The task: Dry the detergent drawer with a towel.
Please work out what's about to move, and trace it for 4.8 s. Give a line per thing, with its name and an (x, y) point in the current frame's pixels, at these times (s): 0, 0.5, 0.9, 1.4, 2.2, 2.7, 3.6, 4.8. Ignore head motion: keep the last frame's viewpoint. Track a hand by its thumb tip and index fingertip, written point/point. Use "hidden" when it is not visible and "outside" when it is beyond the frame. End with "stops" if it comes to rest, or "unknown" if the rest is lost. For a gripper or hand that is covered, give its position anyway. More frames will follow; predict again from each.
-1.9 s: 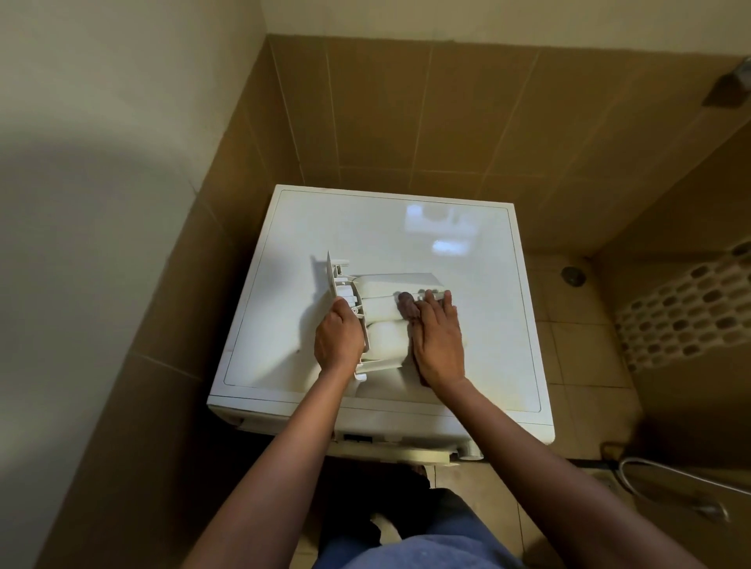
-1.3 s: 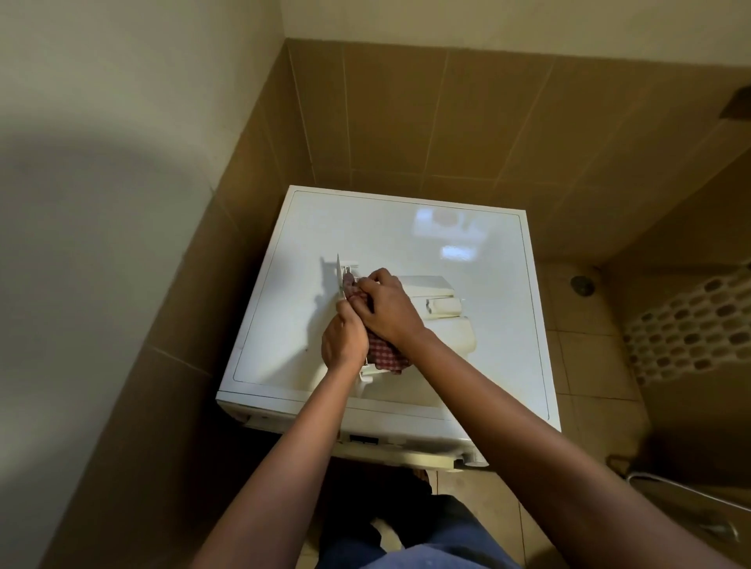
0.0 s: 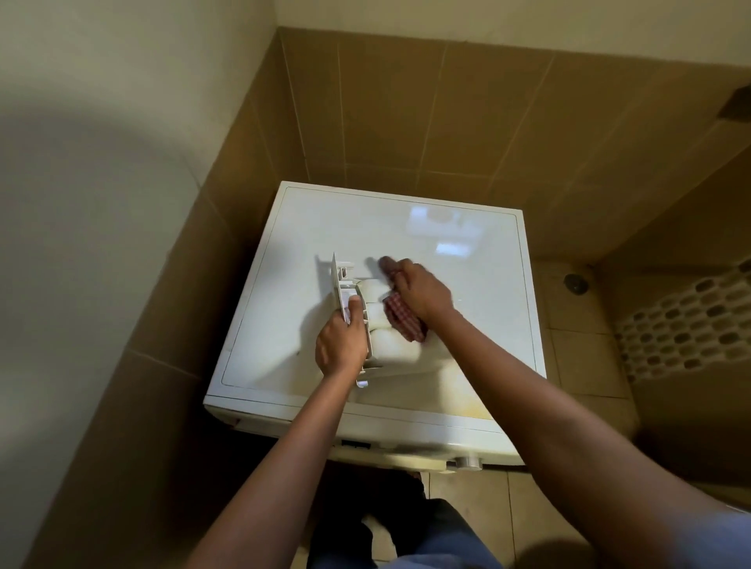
white detergent drawer: (383, 321) (393, 313) (377, 255) (381, 253) (378, 248) (390, 261) (383, 269) (378, 264)
red checkered towel: (401, 307) (443, 293) (453, 274) (470, 304) (384, 289) (421, 331) (370, 319) (414, 295)
left hand: (351, 297)/(350, 316) (345, 286)/(347, 300) (256, 226)/(323, 233) (321, 228)/(354, 262) (371, 257)/(336, 233) (383, 272)/(346, 238) (381, 276)/(345, 247) (355, 267)/(346, 243)
right hand: (401, 271)/(400, 271) (450, 269)/(447, 275) (444, 267)/(450, 247) (476, 290)/(453, 270) (374, 300)/(395, 285) (368, 307)/(361, 294) (395, 343)/(366, 313) (409, 311)/(400, 285)

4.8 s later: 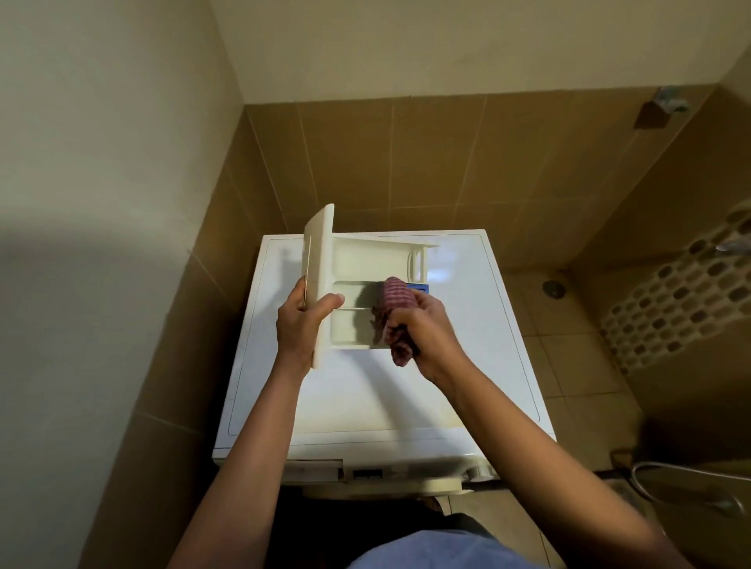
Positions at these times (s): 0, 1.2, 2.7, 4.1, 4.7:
white detergent drawer: (361, 293) (403, 289) (387, 313) (378, 301) (379, 303)
red checkered towel: (397, 314) (379, 300) (383, 305) (395, 272) (379, 276)
left hand: (341, 299)/(330, 279) (373, 306)/(358, 279) (365, 325)/(351, 304) (384, 307)/(338, 274) (374, 309)/(328, 273)
right hand: (394, 329)/(383, 308) (364, 314)/(364, 304) (381, 274)/(391, 288) (385, 252)/(405, 255) (394, 283)/(367, 274)

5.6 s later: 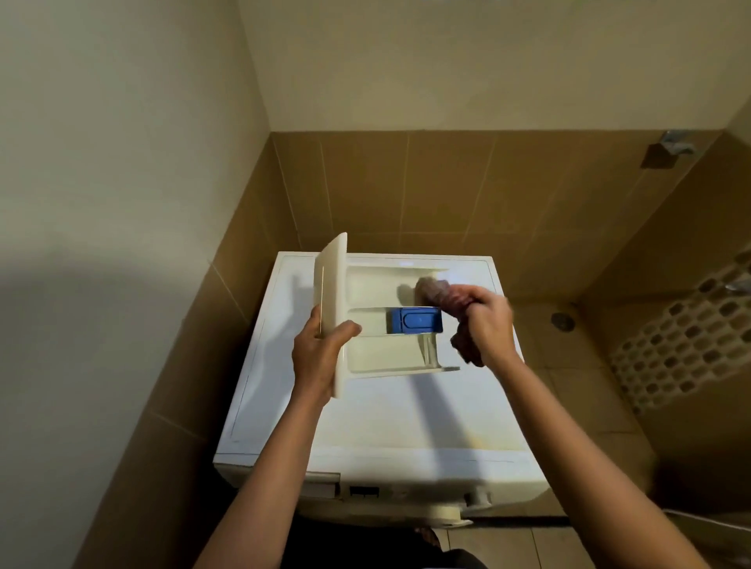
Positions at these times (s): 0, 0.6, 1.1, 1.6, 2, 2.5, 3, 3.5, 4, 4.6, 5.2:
white detergent drawer: (375, 319) (380, 312) (386, 325) (387, 330) (369, 316) (369, 314) (365, 326) (361, 344) (325, 336) (334, 331) (347, 339)
red checkered towel: (452, 307) (453, 292) (428, 292) (431, 299) (463, 283) (375, 332) (367, 338) (352, 356) (375, 381) (369, 343) (359, 352)
left hand: (359, 326)/(339, 304) (344, 328)/(336, 302) (355, 334)/(344, 312) (362, 334)/(345, 309) (354, 328)/(336, 309) (356, 339)/(327, 305) (357, 347)/(337, 314) (335, 366)/(321, 315) (305, 348)/(286, 314) (328, 351)/(291, 311) (343, 365)/(307, 315)
right hand: (473, 314)/(447, 299) (458, 294)/(447, 282) (430, 285)/(443, 287) (429, 298)/(444, 300) (467, 281)/(479, 280) (365, 366)/(374, 331) (365, 350)/(370, 342) (335, 377)/(336, 349) (382, 386)/(380, 374) (342, 374)/(348, 330) (340, 367)/(350, 358)

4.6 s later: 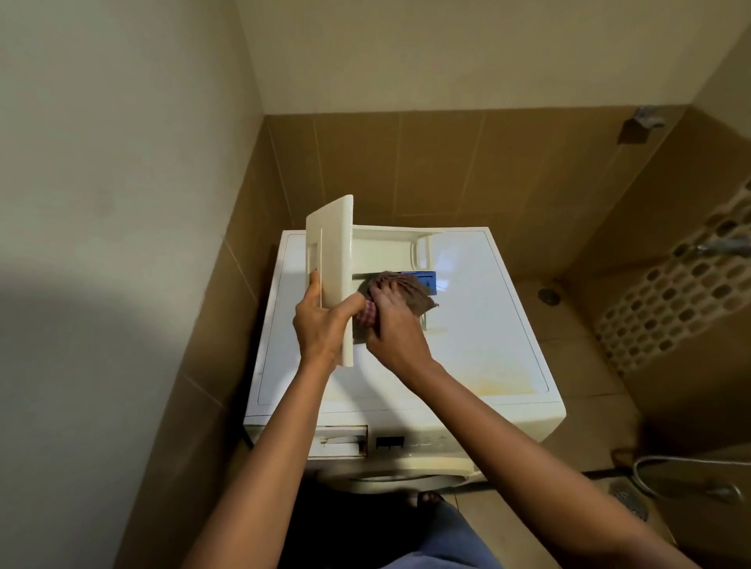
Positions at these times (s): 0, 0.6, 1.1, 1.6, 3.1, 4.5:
white detergent drawer: (364, 282) (377, 287) (377, 297) (372, 286) (364, 300) (376, 296)
red checkered towel: (394, 294) (384, 304) (373, 320) (374, 311) (393, 342) (388, 344)
left hand: (363, 296)/(319, 267) (378, 307)/(335, 271) (378, 314)/(337, 279) (358, 290)/(340, 273) (361, 309)/(326, 287) (370, 304)/(342, 278)
right hand: (371, 323)/(373, 284) (367, 319)/(375, 311) (368, 331)/(379, 317) (371, 328)/(374, 313) (397, 345)/(389, 335) (388, 355)/(394, 325)

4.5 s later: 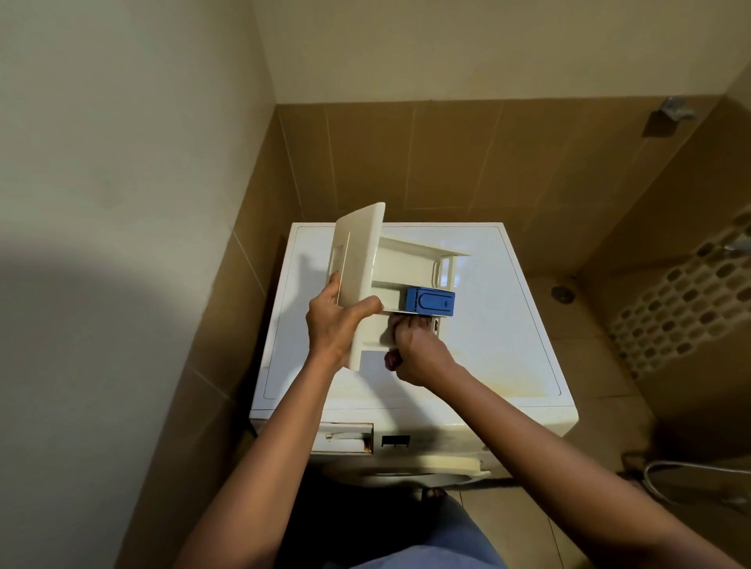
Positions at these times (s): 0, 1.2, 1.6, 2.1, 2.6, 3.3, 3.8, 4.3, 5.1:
white detergent drawer: (385, 293) (374, 291) (369, 295) (351, 296) (376, 304) (379, 318) (369, 319) (372, 305) (365, 303)
red checkered towel: (397, 343) (460, 309) (440, 304) (491, 277) (422, 277) (400, 272) (380, 283) (406, 240) (428, 268)
left hand: (379, 302)/(350, 274) (341, 302)/(336, 287) (337, 315)/(336, 293) (316, 314)/(323, 302) (348, 324)/(348, 299) (365, 338)/(342, 295) (355, 332)/(343, 298) (364, 346)/(344, 289) (383, 340)/(348, 285)
right hand: (396, 353)/(403, 323) (455, 310)/(450, 303) (431, 312)/(444, 309) (481, 278)/(484, 268) (388, 290)/(394, 281) (400, 285)/(392, 288) (386, 280)/(386, 271) (400, 246)/(393, 244) (426, 271)/(415, 268)

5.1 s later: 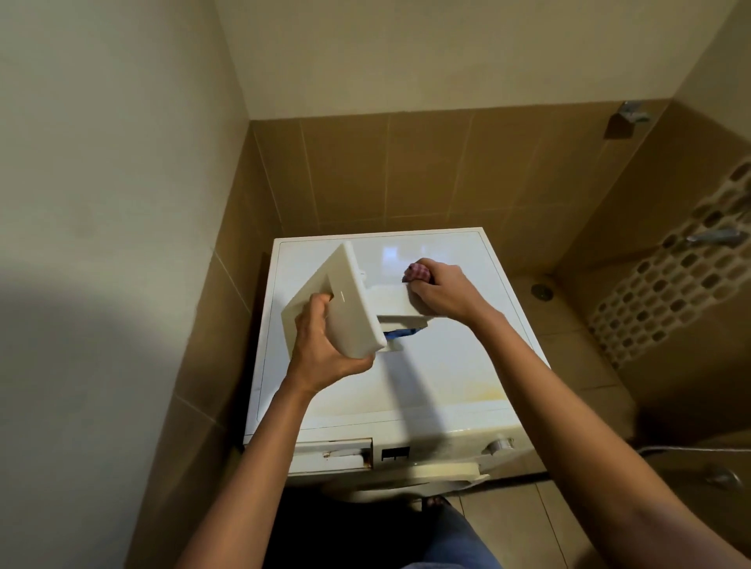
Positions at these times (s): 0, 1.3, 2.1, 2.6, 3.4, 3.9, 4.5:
white detergent drawer: (358, 317) (385, 342) (390, 341) (399, 340) (384, 328) (368, 323) (354, 314)
red checkered towel: (418, 277) (370, 286) (383, 276) (377, 276) (376, 276) (385, 282) (429, 261)
left hand: (380, 353)/(340, 300) (385, 410)/(397, 364) (379, 397)/(391, 364) (387, 397)/(398, 365) (379, 384)/(391, 349) (371, 373)/(372, 338) (327, 270)/(330, 280)
right hand: (415, 280)/(405, 278) (364, 292)/(364, 294) (384, 279)/(390, 283) (373, 284)/(370, 285) (374, 284)/(366, 279) (390, 292)/(378, 282) (427, 262)/(420, 246)

